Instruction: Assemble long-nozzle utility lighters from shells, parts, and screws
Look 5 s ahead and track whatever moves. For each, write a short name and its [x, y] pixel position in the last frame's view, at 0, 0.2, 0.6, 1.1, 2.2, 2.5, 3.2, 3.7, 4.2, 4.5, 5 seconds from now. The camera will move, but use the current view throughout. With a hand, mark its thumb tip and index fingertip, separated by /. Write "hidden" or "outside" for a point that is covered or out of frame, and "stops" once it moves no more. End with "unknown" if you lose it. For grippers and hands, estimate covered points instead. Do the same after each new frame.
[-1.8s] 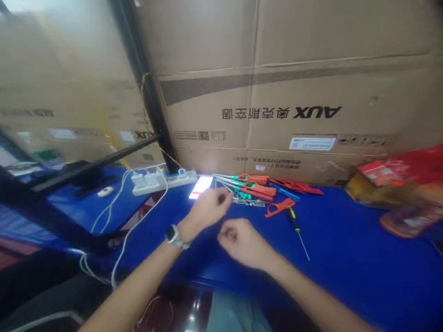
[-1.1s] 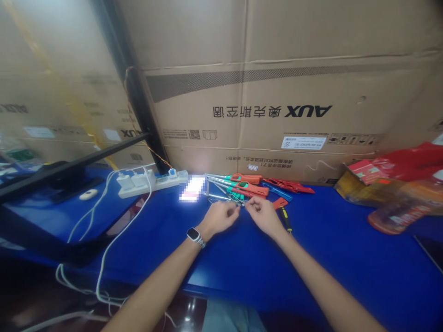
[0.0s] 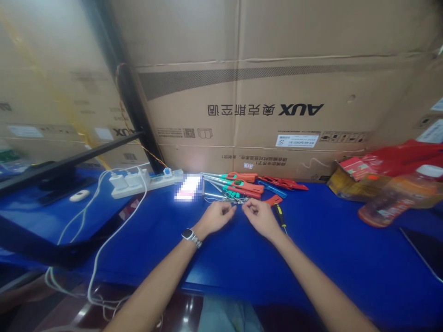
red lighter shell half: hidden hidden hidden hidden hidden hidden hidden hidden hidden [280, 180] [258, 195]
lighter inner mechanism with metal nozzle: [237, 202] [238, 202] [238, 201] [238, 201] [238, 200] [244, 196] stops
left hand: [236, 208]/[229, 219] [236, 208]/[230, 220] [237, 209]/[230, 220] [237, 209]/[230, 219] [229, 204]/[227, 206] [226, 201]/[227, 197] [227, 197]/[229, 196] [237, 197]/[238, 197] [273, 185]/[275, 184] [274, 181]/[274, 184] [231, 202]/[238, 198]
right hand: [243, 206]/[245, 212] [243, 205]/[245, 211] [244, 204]/[247, 210] [245, 204]/[248, 210] [251, 197]/[251, 194] [251, 200]/[248, 195] [253, 189]/[254, 187] [263, 193]/[258, 188] [295, 197]/[291, 194] [294, 198]/[290, 196] [266, 202]/[267, 184]

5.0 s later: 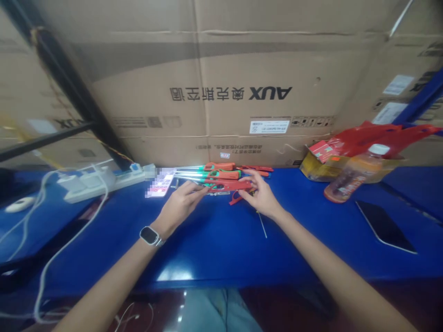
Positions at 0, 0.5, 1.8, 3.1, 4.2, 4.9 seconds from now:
red lighter shell half: [230, 185] [209, 207] [216, 209] stops
lighter inner mechanism with metal nozzle: [207, 188] [207, 188] [207, 188] [216, 198] [200, 198] [198, 194]
orange and teal long-nozzle lighter: [217, 174] [217, 174] [221, 173] [236, 175] stops
orange and teal long-nozzle lighter: [211, 167] [211, 167] [216, 166] [227, 167] stops
left hand: [204, 195]/[212, 191] [187, 213]/[193, 211] [213, 178]/[212, 167] [215, 202]/[220, 199] [204, 198]/[205, 200] [192, 184]/[199, 180]
right hand: [241, 191]/[242, 173] [219, 212]/[215, 203] [225, 176]/[223, 166] [234, 203]/[226, 198] [219, 194]/[219, 195] [216, 183]/[216, 185]

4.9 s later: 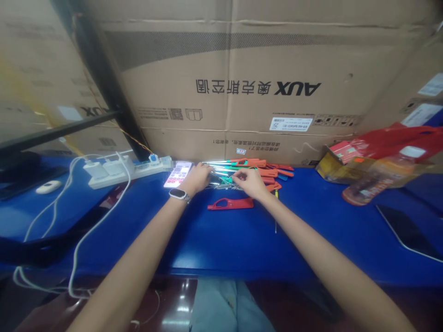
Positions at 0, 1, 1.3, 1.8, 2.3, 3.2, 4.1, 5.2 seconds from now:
orange lighter shell half: [271, 187] [271, 187] [271, 187] [260, 193] [259, 187] [224, 187] [234, 194] [233, 192]
lighter inner mechanism with metal nozzle: [223, 185] [231, 186] [230, 187] [237, 185] [234, 188] hidden [237, 183] [237, 183]
left hand: [208, 178]/[215, 175] [223, 169]/[226, 168] [221, 173]/[225, 172] [230, 180]/[230, 182] [231, 184]/[233, 179] [217, 189]/[215, 182] [228, 197]/[225, 191] [226, 185]/[225, 181]
right hand: [233, 177]/[233, 180] [242, 186]/[244, 183] [243, 193]/[242, 187] [272, 194]/[263, 188] [263, 186]/[258, 185] [239, 187]/[230, 185] [249, 181]/[252, 179] [248, 181]/[252, 181]

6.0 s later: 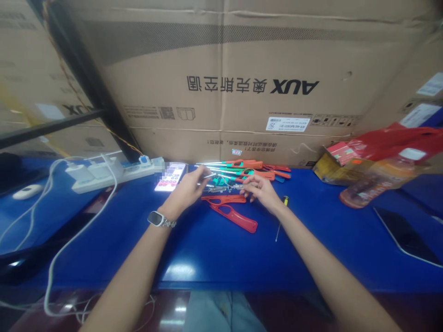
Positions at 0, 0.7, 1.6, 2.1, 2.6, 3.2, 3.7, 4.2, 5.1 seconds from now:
left hand: [211, 179]/[211, 176] [214, 180]/[216, 177] [217, 188]/[215, 186] [220, 183]/[214, 187] [220, 188]/[216, 184] [219, 191]/[217, 186] [220, 187]/[215, 184] [218, 187]/[218, 179] [223, 191]/[218, 182]
right hand: [242, 187]/[246, 185] [236, 191]/[234, 184] [237, 182]/[234, 181] [235, 182]/[235, 181] [229, 187]/[227, 187] [226, 190]/[226, 189] [232, 187]/[231, 191] [233, 187]/[234, 193] [231, 191]/[227, 193]

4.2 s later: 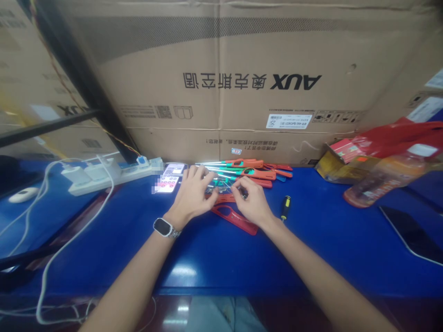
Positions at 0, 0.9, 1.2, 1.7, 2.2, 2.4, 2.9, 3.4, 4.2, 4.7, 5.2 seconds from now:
orange lighter shell half: [225, 198] [225, 198] [225, 198] [225, 198] [225, 198] [225, 198] [225, 198] [225, 198] [213, 200] [207, 201] [207, 201]
lighter inner mechanism with metal nozzle: [224, 189] [222, 189] [221, 188] [225, 188] [223, 189] [224, 190] [222, 189] [219, 189] [217, 190] [214, 190] [214, 193]
left hand: [218, 188]/[217, 179] [222, 192]/[218, 182] [225, 188]/[216, 182] [221, 186]/[220, 184] [220, 190]/[221, 193] [221, 192]/[222, 195] [213, 181]/[212, 188] [208, 178]/[205, 187] [205, 191]/[201, 199] [204, 192]/[203, 199] [202, 199]/[206, 195]
right hand: [233, 187]/[234, 194] [231, 191]/[227, 193] [229, 191]/[225, 192] [227, 191]/[222, 190] [225, 193]/[224, 190] [223, 195]/[224, 188] [231, 195]/[226, 182] [231, 188]/[226, 185] [227, 192]/[222, 187] [220, 197]/[218, 196] [220, 198]/[219, 195]

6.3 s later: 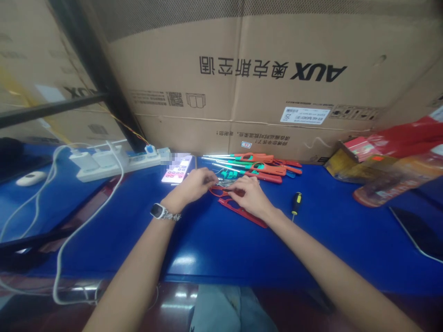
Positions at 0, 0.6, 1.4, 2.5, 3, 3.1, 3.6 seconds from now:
orange lighter shell half: [224, 192] [225, 190] [226, 194] [227, 192] [225, 191] [225, 192] [233, 189]
lighter inner mechanism with metal nozzle: [224, 184] [225, 184] [227, 184] [229, 182] [228, 181] [228, 182] [234, 182]
left hand: [215, 182]/[217, 184] [215, 187]/[219, 187] [218, 189]/[221, 188] [222, 197]/[222, 191] [213, 194]/[220, 190] [210, 193]/[219, 190] [230, 192]/[232, 192]
right hand: [229, 192]/[227, 192] [231, 191]/[224, 189] [236, 190]/[227, 191] [237, 195]/[228, 191] [237, 198]/[231, 191] stops

